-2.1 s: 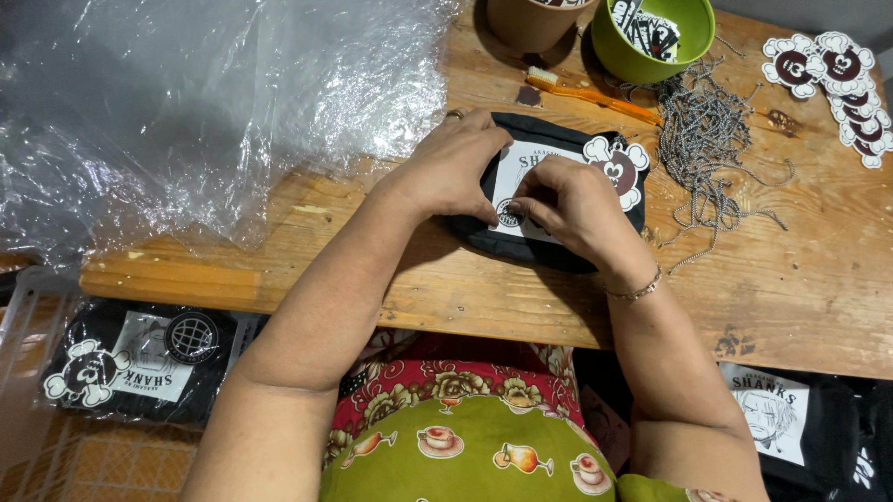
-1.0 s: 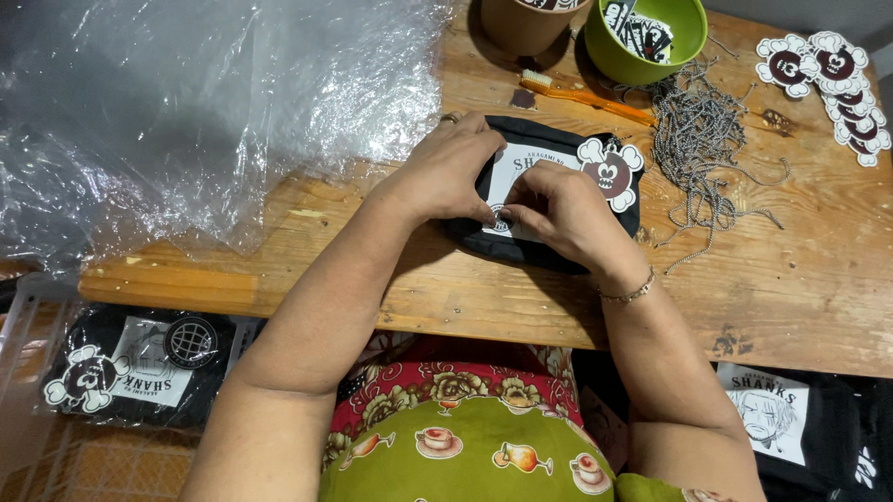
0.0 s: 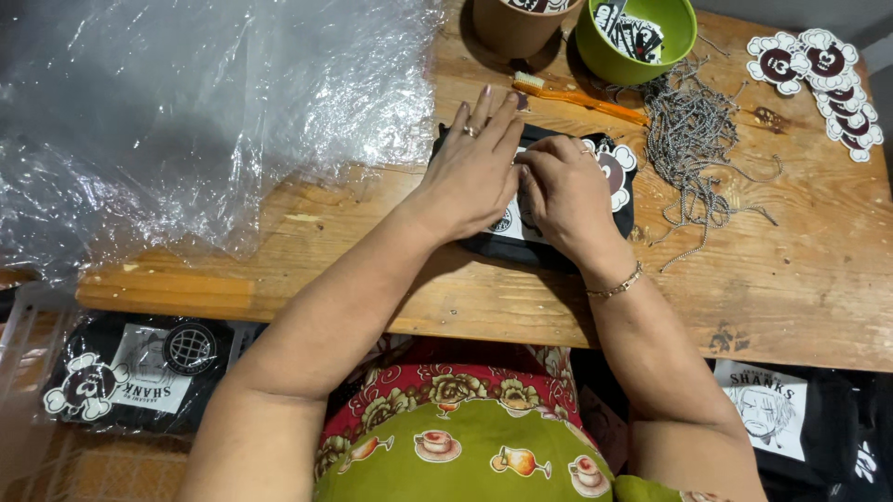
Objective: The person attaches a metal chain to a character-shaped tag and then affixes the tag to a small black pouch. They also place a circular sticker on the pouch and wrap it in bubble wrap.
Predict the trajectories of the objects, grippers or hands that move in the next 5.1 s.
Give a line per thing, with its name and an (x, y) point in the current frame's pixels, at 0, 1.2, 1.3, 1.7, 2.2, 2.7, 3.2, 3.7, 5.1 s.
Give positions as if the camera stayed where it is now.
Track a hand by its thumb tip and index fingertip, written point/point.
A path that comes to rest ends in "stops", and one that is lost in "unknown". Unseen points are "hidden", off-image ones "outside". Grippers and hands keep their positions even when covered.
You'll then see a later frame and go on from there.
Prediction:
skull-and-crossbones tag: (608, 172) (608, 172) (608, 172) (608, 172) (608, 172) (608, 172) (608, 172) (608, 172) (636, 171)
left hand: (521, 168)/(523, 120) (501, 126)/(481, 124) (495, 125)/(474, 122) (481, 127)/(464, 123) (414, 118)/(411, 89) (404, 92)/(414, 74) (371, 104)/(336, 51) (357, 94)/(355, 68) (324, 60)/(331, 32)
right hand: (522, 169)/(519, 163) (530, 152)/(526, 145) (530, 155)/(526, 149) (529, 161)/(525, 155) (527, 158)/(529, 152) (523, 157)/(525, 150) (523, 163)/(525, 154) (530, 159)/(532, 146) (550, 160)/(554, 134)

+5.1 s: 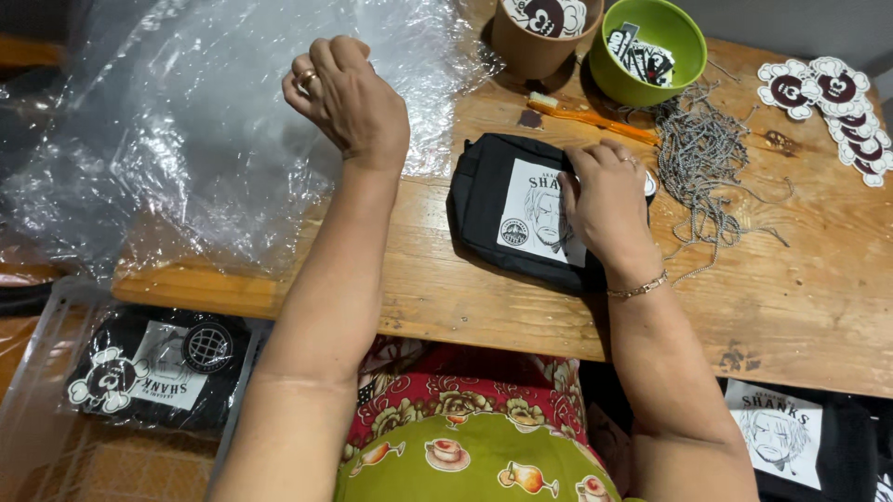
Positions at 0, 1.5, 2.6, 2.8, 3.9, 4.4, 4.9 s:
black pouch with white Shanks print: (547, 213) (629, 224) (631, 226) (631, 226) (631, 226) (630, 226) (605, 229)
skull-and-crossbones tag: (646, 188) (687, 288) (736, 269) (736, 269) (736, 269) (705, 267) (683, 268)
clear plastic bag: (300, 98) (439, 160) (484, 167) (480, 171) (434, 208) stops
round black-and-white sticker: (513, 231) (601, 199) (602, 199) (602, 199) (602, 199) (600, 201) (570, 211)
left hand: (352, 78)/(360, 52) (520, 259)/(528, 252) (555, 291)/(570, 266) (558, 280)/(560, 249) (539, 173)/(539, 170) (536, 174)/(532, 159) (543, 175)/(546, 117)
right hand: (563, 176)/(567, 152) (631, 199)/(624, 191) (615, 173)/(610, 169) (602, 181)/(597, 181) (666, 177)/(662, 164) (650, 218)/(695, 192) (644, 200)/(664, 193)

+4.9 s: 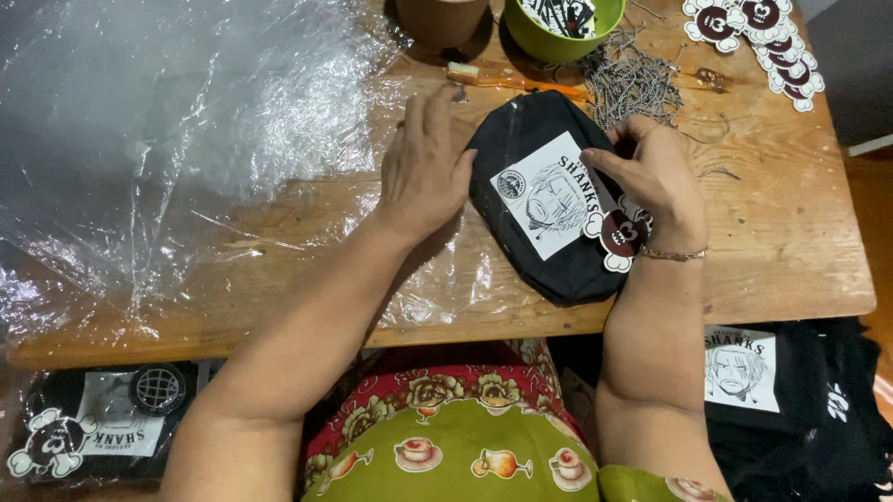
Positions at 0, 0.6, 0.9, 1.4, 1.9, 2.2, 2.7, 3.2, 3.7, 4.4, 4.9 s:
black pouch with white Shanks print: (550, 197) (554, 193) (554, 186) (562, 181) (581, 185) (544, 210) (517, 215) (552, 187) (589, 160) (569, 168) (583, 175)
skull-and-crossbones tag: (621, 233) (623, 233) (624, 231) (627, 230) (650, 232) (620, 242) (587, 244) (610, 236) (637, 232) (642, 243) (653, 246)
round black-and-white sticker: (511, 184) (508, 185) (510, 178) (517, 170) (541, 172) (507, 213) (479, 221) (508, 172) (554, 121) (526, 133) (538, 144)
left hand: (472, 153)/(462, 91) (494, 171)/(483, 131) (493, 159)/(482, 118) (503, 165)/(488, 133) (483, 161)/(482, 125) (491, 124)/(484, 95) (487, 158)/(484, 141) (493, 144)/(470, 124) (501, 199)/(481, 171) (480, 172)/(476, 173) (511, 210)/(473, 185)
right hand: (582, 162)/(602, 151) (593, 153)/(605, 142) (602, 136)/(612, 129) (612, 133)/(624, 125) (633, 136)/(640, 118) (590, 154)/(591, 134) (530, 166)/(528, 135) (564, 146)/(568, 133) (625, 117)/(630, 118) (598, 124)/(611, 117) (609, 131)/(623, 122)

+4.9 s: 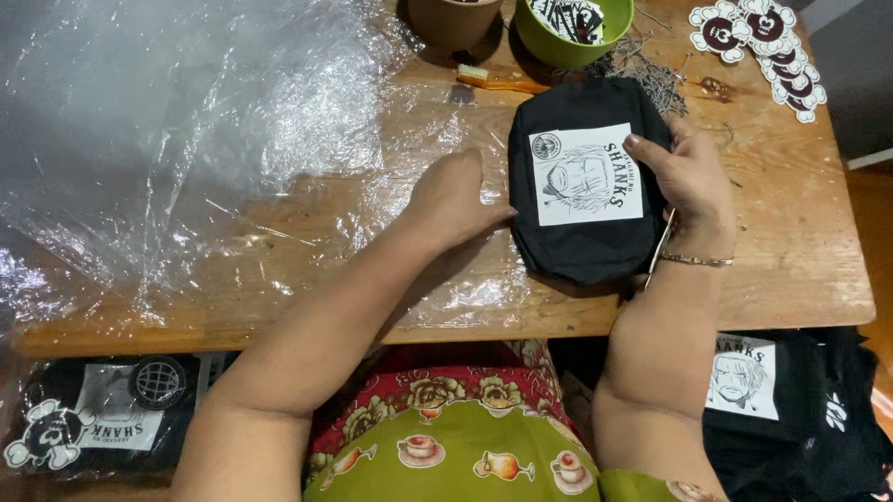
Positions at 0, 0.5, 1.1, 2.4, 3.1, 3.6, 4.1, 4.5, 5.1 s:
black pouch with white Shanks print: (589, 179) (601, 178) (580, 197) (490, 187) stops
skull-and-crossbones tag: (660, 248) (670, 250) (670, 256) (577, 278) (577, 273) (576, 260) (538, 264) (525, 257) (522, 251)
round black-and-white sticker: (546, 146) (558, 145) (537, 171) hidden hidden hidden hidden hidden hidden
left hand: (518, 211)/(481, 185) (510, 231)/(478, 200) (480, 182)/(466, 189) (514, 155)/(473, 101) (515, 175)/(507, 121) (513, 178)/(518, 142) (512, 178)/(516, 141) (515, 181)/(512, 140) (537, 212)/(518, 146)
right hand: (616, 136)/(630, 127) (641, 144)/(642, 128) (618, 158)/(616, 142) (523, 178)/(539, 112) (570, 282)/(577, 233) (587, 232)/(586, 215) (578, 277)/(568, 245) (535, 282)/(535, 243) (508, 288)/(531, 229)

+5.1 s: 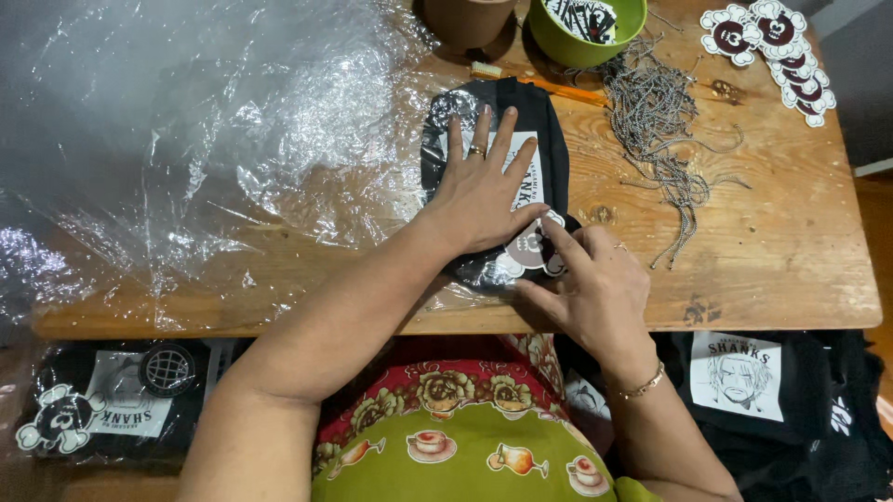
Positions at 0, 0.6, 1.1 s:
black pouch with white Shanks print: (495, 184) (480, 185) (472, 182)
skull-and-crossbones tag: (534, 245) (508, 251) (501, 247)
left hand: (549, 208)/(532, 143) (546, 167)/(499, 104) (543, 168)/(501, 112)
right hand: (519, 282)/(544, 223) (542, 222)/(538, 190) (531, 185)/(530, 157)

